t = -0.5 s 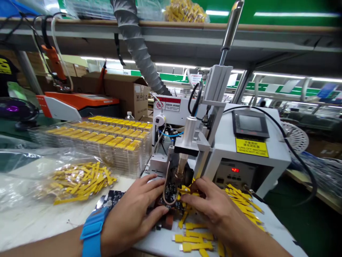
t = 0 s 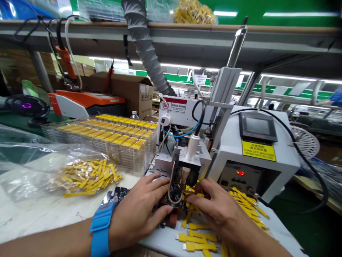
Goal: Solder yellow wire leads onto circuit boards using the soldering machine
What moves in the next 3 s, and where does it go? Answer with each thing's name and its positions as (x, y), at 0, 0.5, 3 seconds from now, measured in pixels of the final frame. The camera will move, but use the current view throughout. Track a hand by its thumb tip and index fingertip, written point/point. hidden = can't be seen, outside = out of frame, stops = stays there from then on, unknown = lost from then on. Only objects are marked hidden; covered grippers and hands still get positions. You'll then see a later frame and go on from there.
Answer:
left hand: (169, 207)/(176, 189) (167, 207)/(173, 186) (173, 205)/(177, 171)

